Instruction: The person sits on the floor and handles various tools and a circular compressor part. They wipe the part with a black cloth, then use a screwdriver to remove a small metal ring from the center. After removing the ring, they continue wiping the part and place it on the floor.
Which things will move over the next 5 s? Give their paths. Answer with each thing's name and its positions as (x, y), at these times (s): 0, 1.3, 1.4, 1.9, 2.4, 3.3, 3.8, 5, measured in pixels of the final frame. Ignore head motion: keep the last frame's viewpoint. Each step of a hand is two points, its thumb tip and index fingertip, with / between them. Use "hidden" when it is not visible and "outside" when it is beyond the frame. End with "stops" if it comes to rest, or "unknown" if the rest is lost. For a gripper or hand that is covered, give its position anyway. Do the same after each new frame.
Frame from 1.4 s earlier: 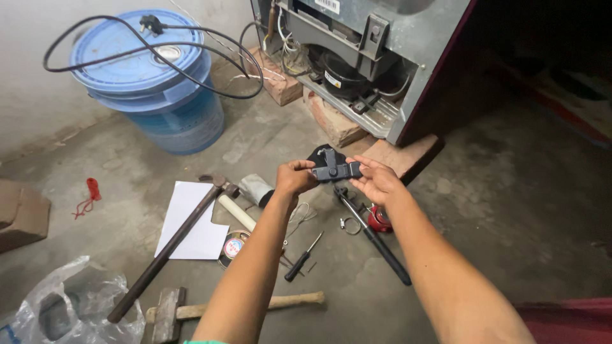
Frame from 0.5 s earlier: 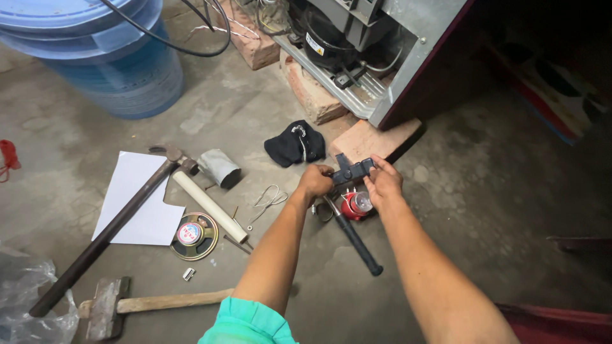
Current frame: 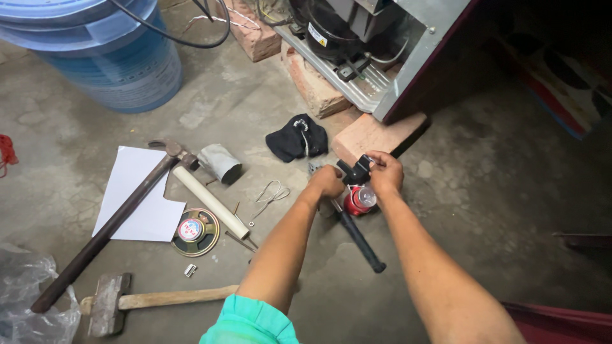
long white PVC pipe: (210, 203) (210, 203) (210, 203) (212, 213) (216, 229) (308, 216) (303, 217) (257, 225)
left hand: (339, 187)/(341, 176) (263, 214)/(265, 208) (254, 219)/(257, 213) (244, 236)/(249, 233) (264, 223)/(267, 210) (266, 269)/(261, 253) (254, 261)/(263, 249) (250, 222)/(241, 208)
right hand: (370, 163)/(367, 154) (367, 160)/(378, 145) (364, 159)/(375, 141) (312, 213)/(306, 193) (297, 207)/(297, 199) (313, 210)/(307, 209) (313, 221)/(308, 206) (291, 222)/(284, 208)

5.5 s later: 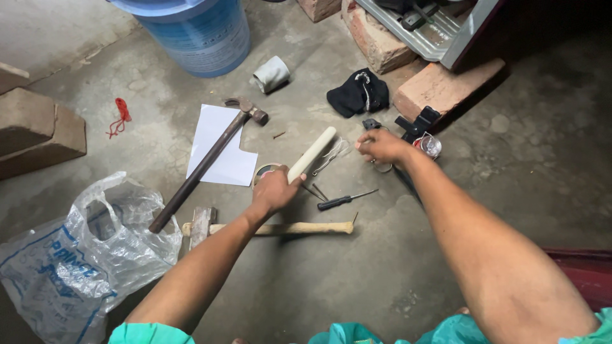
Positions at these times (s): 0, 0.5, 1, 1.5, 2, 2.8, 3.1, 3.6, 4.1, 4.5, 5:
long white PVC pipe: (309, 157) (310, 156) (310, 153) (307, 138) (317, 130) (299, 102) (290, 127) (285, 144) (284, 158) (287, 168) (293, 173)
short grey pipe sleeve: (271, 75) (271, 75) (271, 75) (271, 75) (268, 77) (256, 93) (270, 119) (277, 142) (283, 147) (287, 157) (295, 164)
left hand: (304, 178)/(288, 180) (309, 183)/(302, 185) (320, 180)/(312, 174) (289, 170)/(290, 152) (269, 90)/(248, 87) (232, 87)/(243, 90) (256, 98)/(258, 110) (272, 125)/(272, 121) (273, 122)/(273, 131) (279, 135)/(278, 141) (287, 141)/(285, 146)
right hand: (357, 147)/(358, 144) (341, 153)/(345, 149) (312, 165)/(317, 150) (306, 142)/(308, 142) (315, 132)/(314, 127) (321, 125)/(313, 98) (308, 144)/(317, 118) (295, 152)/(302, 138) (292, 170)/(303, 143) (288, 177)/(306, 150) (290, 187)/(306, 148)

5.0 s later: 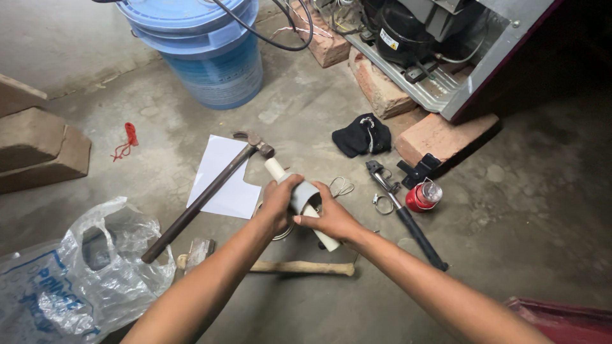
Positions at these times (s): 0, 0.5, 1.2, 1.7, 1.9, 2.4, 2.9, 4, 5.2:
long white PVC pipe: (302, 205) (236, 198) (298, 202) (457, 149) (494, 178) (462, 177) (458, 180) stops
short grey pipe sleeve: (304, 197) (237, 194) (301, 192) (453, 145) (488, 171) (459, 173) (460, 179) (451, 177) (458, 190)
looped white wire: (341, 187) (341, 187) (341, 187) (341, 187) (341, 187) (341, 187) (341, 187) (341, 187) (356, 209)
left hand: (299, 175)/(296, 179) (241, 176)/(229, 175) (308, 179)/(298, 178) (351, 183)/(338, 173) (345, 203)/(340, 198) (348, 221)/(346, 219) (346, 220)/(344, 219) (337, 233)/(334, 224) (307, 226)/(306, 224)
right hand: (298, 220)/(315, 182) (323, 221)/(329, 195) (308, 218)/(320, 177) (448, 151)/(473, 119) (486, 173)/(513, 150) (458, 188)/(489, 152) (448, 194)/(487, 163) (451, 186)/(470, 150) (361, 212)/(354, 202)

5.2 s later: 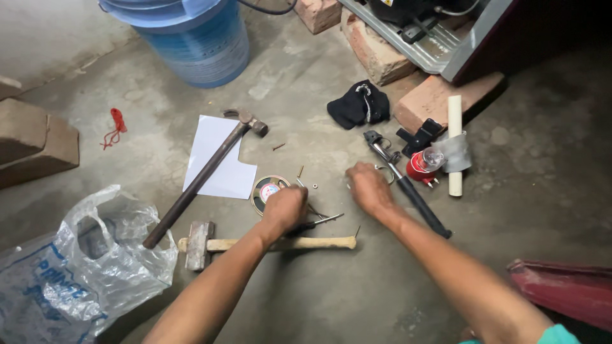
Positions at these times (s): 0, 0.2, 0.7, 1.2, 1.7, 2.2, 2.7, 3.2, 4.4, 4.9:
black-handled screwdriver: (314, 224) (314, 224) (314, 224) (314, 224) (314, 224) (314, 224) (314, 224) (314, 224) (320, 199) (325, 196)
looped white wire: (350, 182) (344, 174) (353, 168) stops
bunch of metal nails: (315, 210) (315, 210) (315, 210) (315, 210) (318, 208) (324, 197) (330, 188) (339, 187) (357, 193) (352, 195)
left hand: (301, 202)/(300, 201) (293, 191)/(297, 188) (291, 177)/(292, 172) (284, 170)/(287, 167) (308, 216)/(313, 214) (308, 203)/(315, 197) (329, 191)/(327, 189) (331, 191)/(330, 176) (326, 202)/(323, 200) (333, 195)/(326, 191)
right hand: (354, 184)/(347, 174) (353, 182)/(349, 164) (331, 196)/(324, 190) (320, 193)/(312, 190) (334, 198)/(329, 194) (332, 204)/(333, 202) (330, 193)/(326, 188) (340, 185)/(335, 183) (347, 197)/(348, 195) (360, 179)/(347, 181)

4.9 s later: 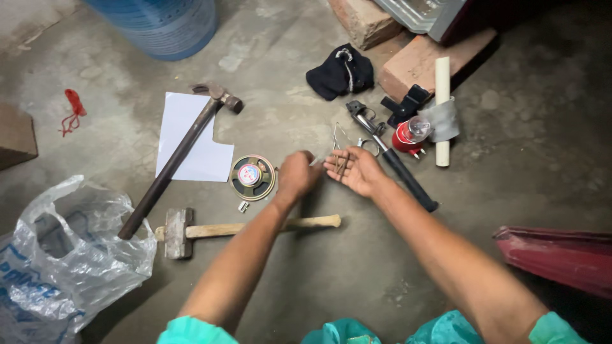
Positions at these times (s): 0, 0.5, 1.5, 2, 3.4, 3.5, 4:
black-handled screwdriver: (312, 167) (319, 153) (342, 163) (339, 141) (307, 79) (307, 76) (319, 88)
bunch of metal nails: (341, 165) (334, 145) (336, 156) (332, 132) (314, 81) (315, 63) (321, 81)
left hand: (320, 166)/(314, 162) (320, 139)/(327, 135) (291, 187)/(285, 187) (299, 128)/(298, 132) (308, 44)/(312, 37) (306, 44)/(314, 38) (309, 59)/(318, 45)
right hand: (349, 148)/(335, 152) (347, 126)/(327, 129) (355, 136)/(335, 143) (363, 108)/(333, 115) (349, 39)/(316, 19) (351, 42)/(319, 16) (365, 56)/(339, 31)

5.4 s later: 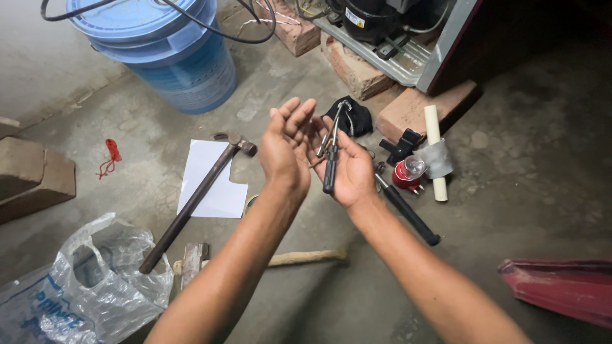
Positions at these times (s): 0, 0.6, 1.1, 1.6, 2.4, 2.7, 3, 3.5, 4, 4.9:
black-handled screwdriver: (333, 153) (331, 170) (335, 185) (338, 181) (301, 169) (287, 165) stops
small round speaker: (251, 204) (269, 213) (288, 203) (295, 172) (315, 182) (319, 184) (324, 174) (334, 169) (334, 172) (348, 179)
bunch of metal nails: (324, 147) (324, 164) (331, 182) (334, 179) (334, 193) (332, 195) (330, 197) stops
left hand: (271, 111)/(297, 100) (278, 202)/(274, 193) (284, 200)/(285, 189) (280, 165)/(295, 161) (307, 172)/(306, 171) (320, 188)/(312, 166) (318, 185)/(321, 158) (309, 178)/(310, 169) (332, 182)/(322, 168) (322, 208)/(327, 188)
right hand: (342, 130)/(326, 117) (344, 146)/(322, 142) (346, 164)/(330, 164) (338, 166)/(329, 157) (346, 174)/(332, 181) (346, 173)/(330, 180) (341, 174)/(329, 173) (346, 176)/(341, 173) (347, 179)/(346, 173) (359, 171)/(357, 171)

